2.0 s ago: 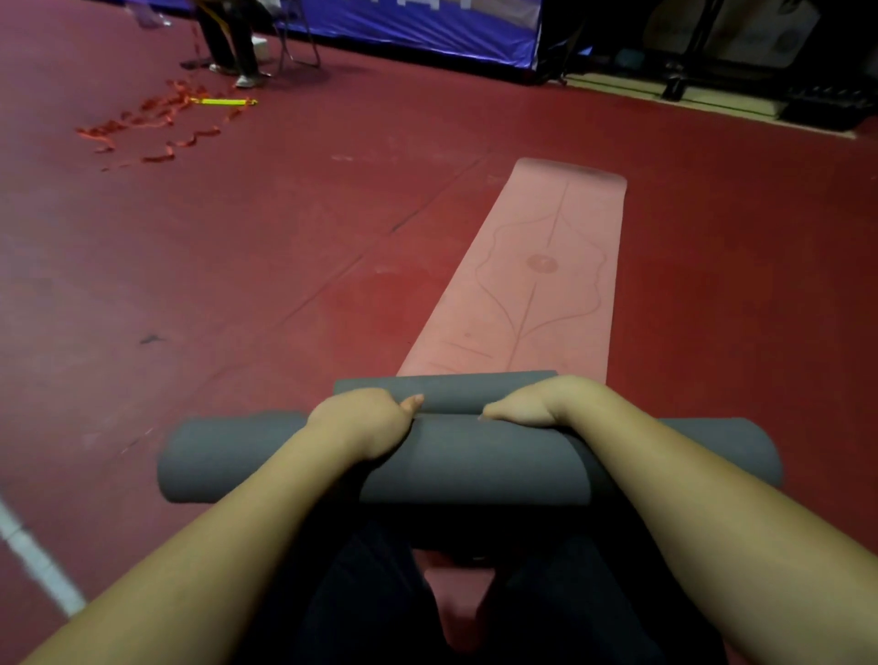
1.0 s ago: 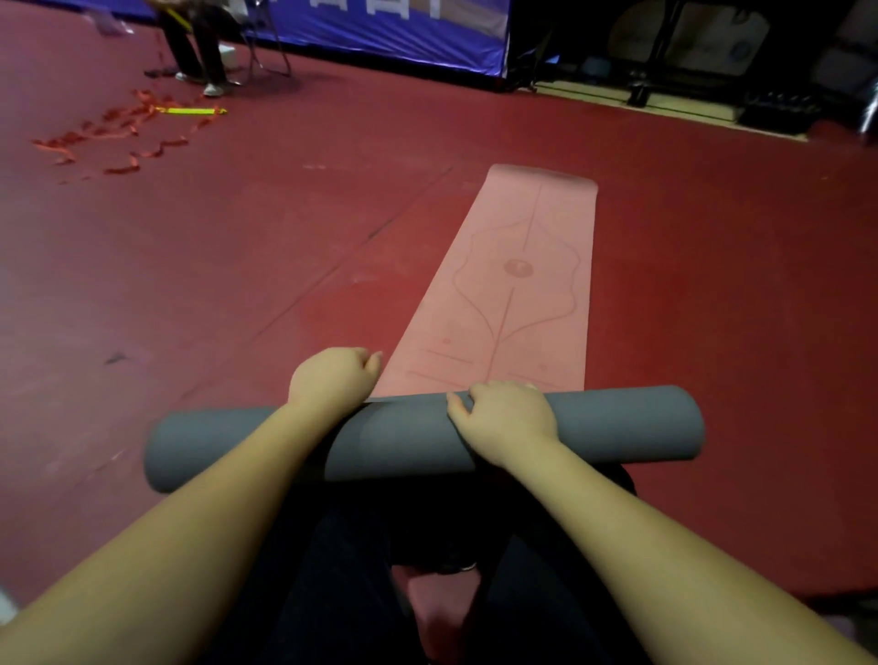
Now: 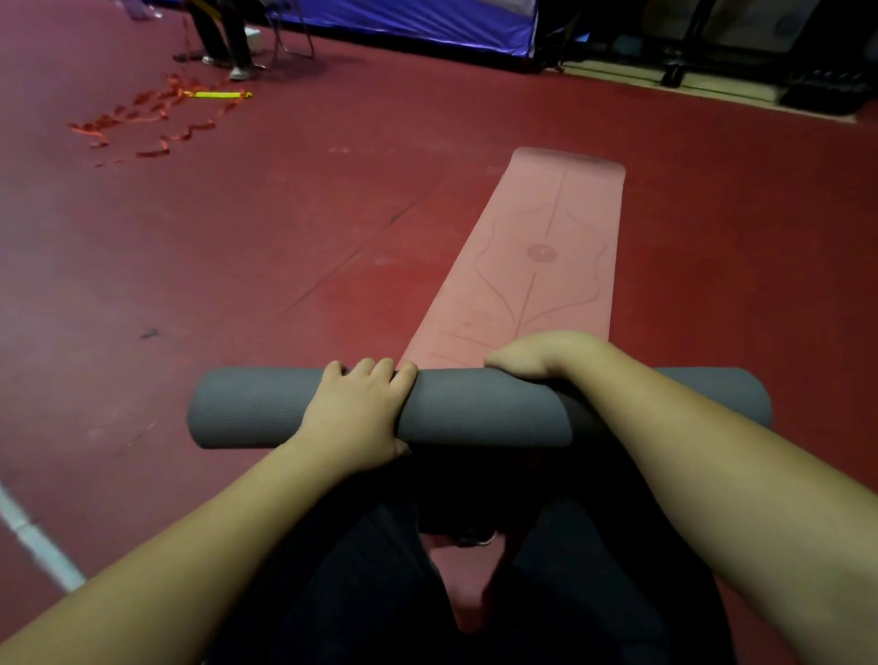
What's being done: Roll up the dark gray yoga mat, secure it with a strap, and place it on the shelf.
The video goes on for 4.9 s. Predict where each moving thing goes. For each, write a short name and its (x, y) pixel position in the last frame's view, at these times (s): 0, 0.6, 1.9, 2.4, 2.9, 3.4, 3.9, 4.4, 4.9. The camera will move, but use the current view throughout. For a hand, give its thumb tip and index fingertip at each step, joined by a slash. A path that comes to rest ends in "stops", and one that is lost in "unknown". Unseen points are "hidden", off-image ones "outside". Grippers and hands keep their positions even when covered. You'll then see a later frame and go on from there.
dark gray yoga mat: (477, 407) (467, 409) (483, 398) (486, 419) (470, 398) (478, 387) (495, 394) (494, 407) (483, 392)
left hand: (408, 447)/(408, 368) (394, 439)/(411, 396) (399, 440)/(404, 358) (398, 468)/(404, 401) (398, 408)/(416, 389) (417, 442)/(397, 355) (425, 436)/(419, 341) (417, 449)/(411, 385) (427, 389)/(429, 365)
right hand: (487, 362)/(499, 381) (474, 359)/(499, 375) (482, 347)/(504, 357) (482, 359)/(500, 382) (477, 362)/(509, 371) (471, 340)/(504, 355) (488, 340)/(510, 354) (486, 347)/(504, 361) (487, 352)/(523, 366)

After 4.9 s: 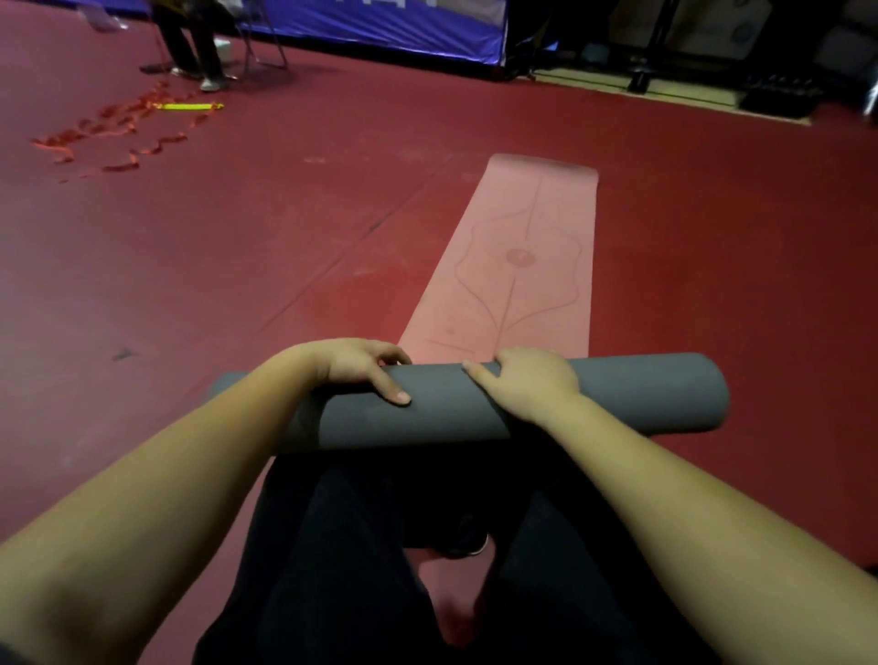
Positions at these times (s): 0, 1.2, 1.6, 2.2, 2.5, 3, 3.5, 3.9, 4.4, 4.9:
dark gray yoga mat: (464, 403) (476, 425) (463, 413) (458, 401) (465, 398) (479, 407) (480, 424) (468, 410) (465, 399) (472, 397)
left hand: (407, 403)/(409, 378) (375, 479)/(387, 388) (362, 444)/(389, 388) (385, 399)/(385, 364) (386, 473)/(374, 377) (397, 460)/(394, 357) (387, 481)/(393, 386) (378, 428)/(398, 388) (396, 433)/(372, 380) (384, 458)/(389, 371)
right hand: (466, 363)/(503, 374) (474, 387)/(491, 410) (462, 346)/(482, 361) (458, 352)/(491, 367) (453, 347)/(488, 357) (470, 355)/(485, 372) (463, 361)/(481, 378) (458, 360)/(494, 378) (454, 346)/(489, 364) (465, 339)/(486, 347)

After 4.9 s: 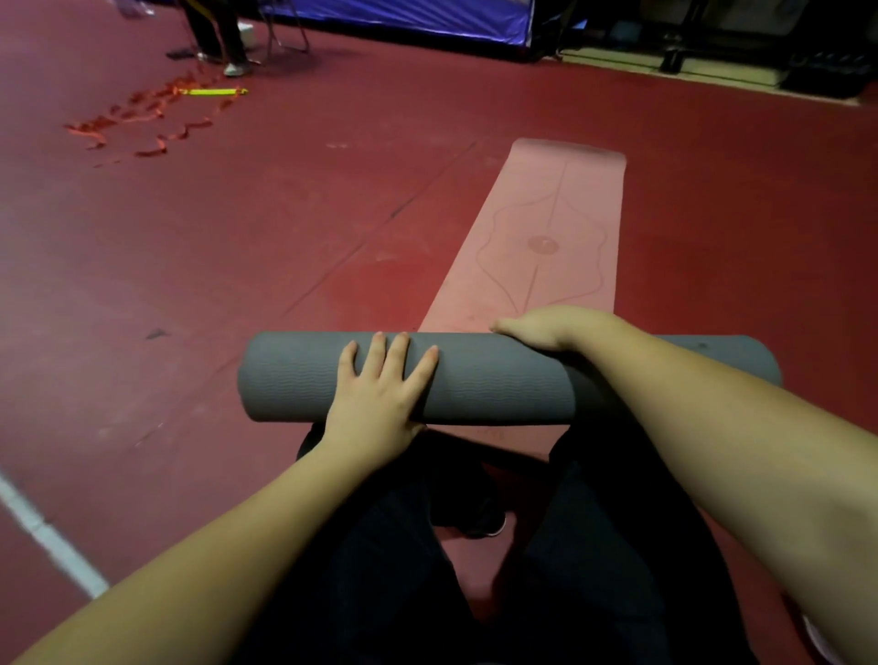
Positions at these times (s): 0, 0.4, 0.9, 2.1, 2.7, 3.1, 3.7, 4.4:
dark gray yoga mat: (502, 380) (508, 411) (491, 391) (506, 393) (504, 403) (501, 396) (497, 383) (486, 378)
left hand: (414, 437)/(421, 352) (415, 479)/(417, 372) (424, 432)/(426, 342) (433, 447)/(445, 343) (421, 457)/(437, 350) (438, 424)/(435, 345) (435, 365)/(398, 359) (435, 319)/(396, 331)
right hand: (496, 322)/(516, 331) (490, 350)/(497, 375) (491, 332)/(506, 350) (494, 328)/(511, 340) (498, 314)/(516, 320) (506, 299)/(508, 294) (503, 290)/(513, 289) (481, 352)/(498, 327)

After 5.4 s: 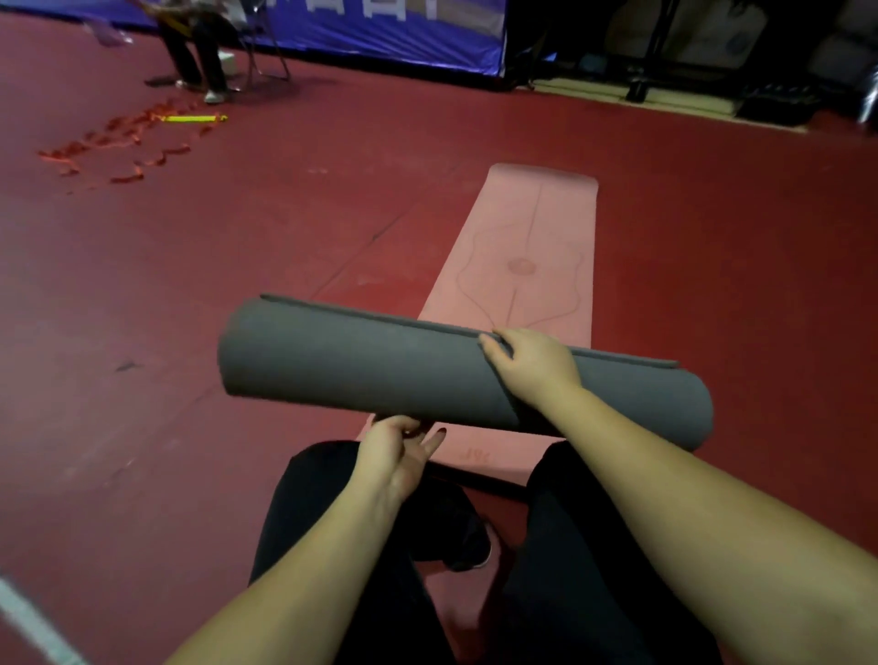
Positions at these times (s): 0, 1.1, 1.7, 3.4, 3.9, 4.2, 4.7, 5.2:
dark gray yoga mat: (460, 374) (638, 517) (671, 558) outside outside outside outside (854, 592)
left hand: (417, 440)/(420, 413) (600, 406)/(611, 412) (721, 492)/(688, 455) outside unknown
right hand: (483, 340)/(491, 342) (712, 506)/(691, 498) (727, 499)/(706, 462) outside unknown

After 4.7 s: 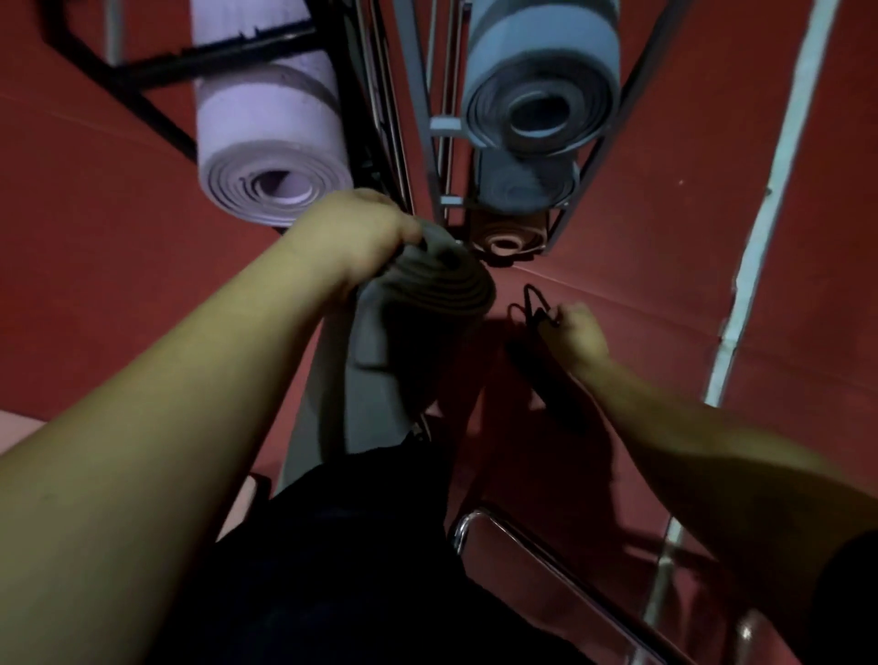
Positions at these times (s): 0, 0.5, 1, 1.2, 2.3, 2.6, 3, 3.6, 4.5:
dark gray yoga mat: (398, 343) (125, 580) outside outside outside outside outside outside outside
black elastic strap: (538, 310) (234, 213) outside outside outside outside outside hidden outside
left hand: (420, 226)/(411, 221) (28, 440)/(47, 374) outside outside outside outside outside outside outside
right hand: (542, 320)/(551, 331) (261, 259)/(269, 237) outside outside outside outside outside unknown

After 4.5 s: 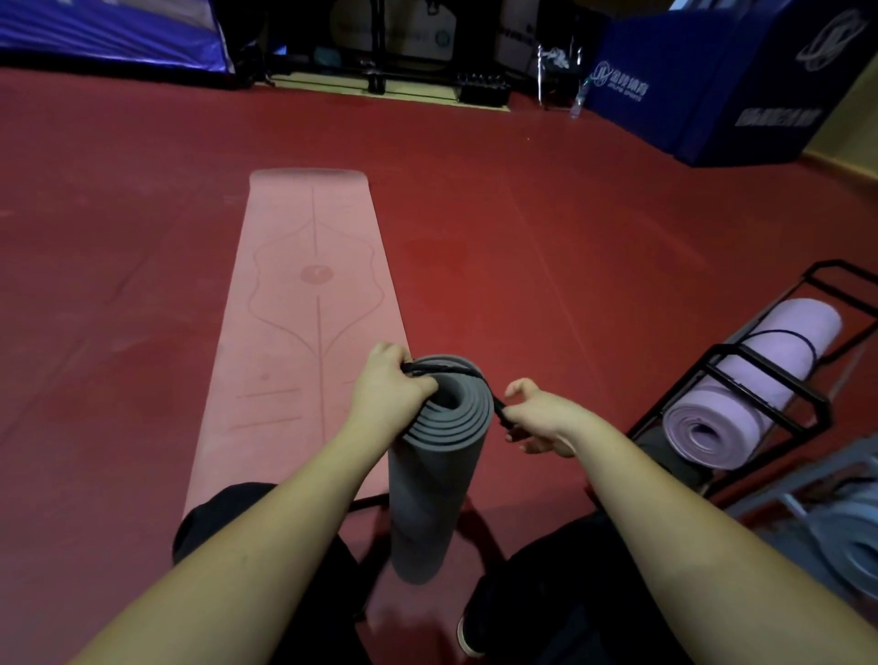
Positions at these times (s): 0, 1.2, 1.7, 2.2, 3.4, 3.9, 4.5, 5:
dark gray yoga mat: (436, 466) (421, 447) (444, 442) (414, 428) (421, 428) (413, 415) (406, 416) (432, 394)
black elastic strap: (469, 376) (403, 404) (445, 393) (409, 416) (418, 441) (421, 485) (417, 498) (431, 467)
left hand: (428, 380)/(406, 378) (302, 365)/(359, 378) unknown
right hand: (502, 411)/(503, 399) (468, 429)/(467, 374) (482, 464)/(476, 401) (447, 450)/(448, 415) (472, 399)/(469, 410) (465, 465)/(461, 477) (462, 491)/(458, 468) (445, 483)/(455, 445)

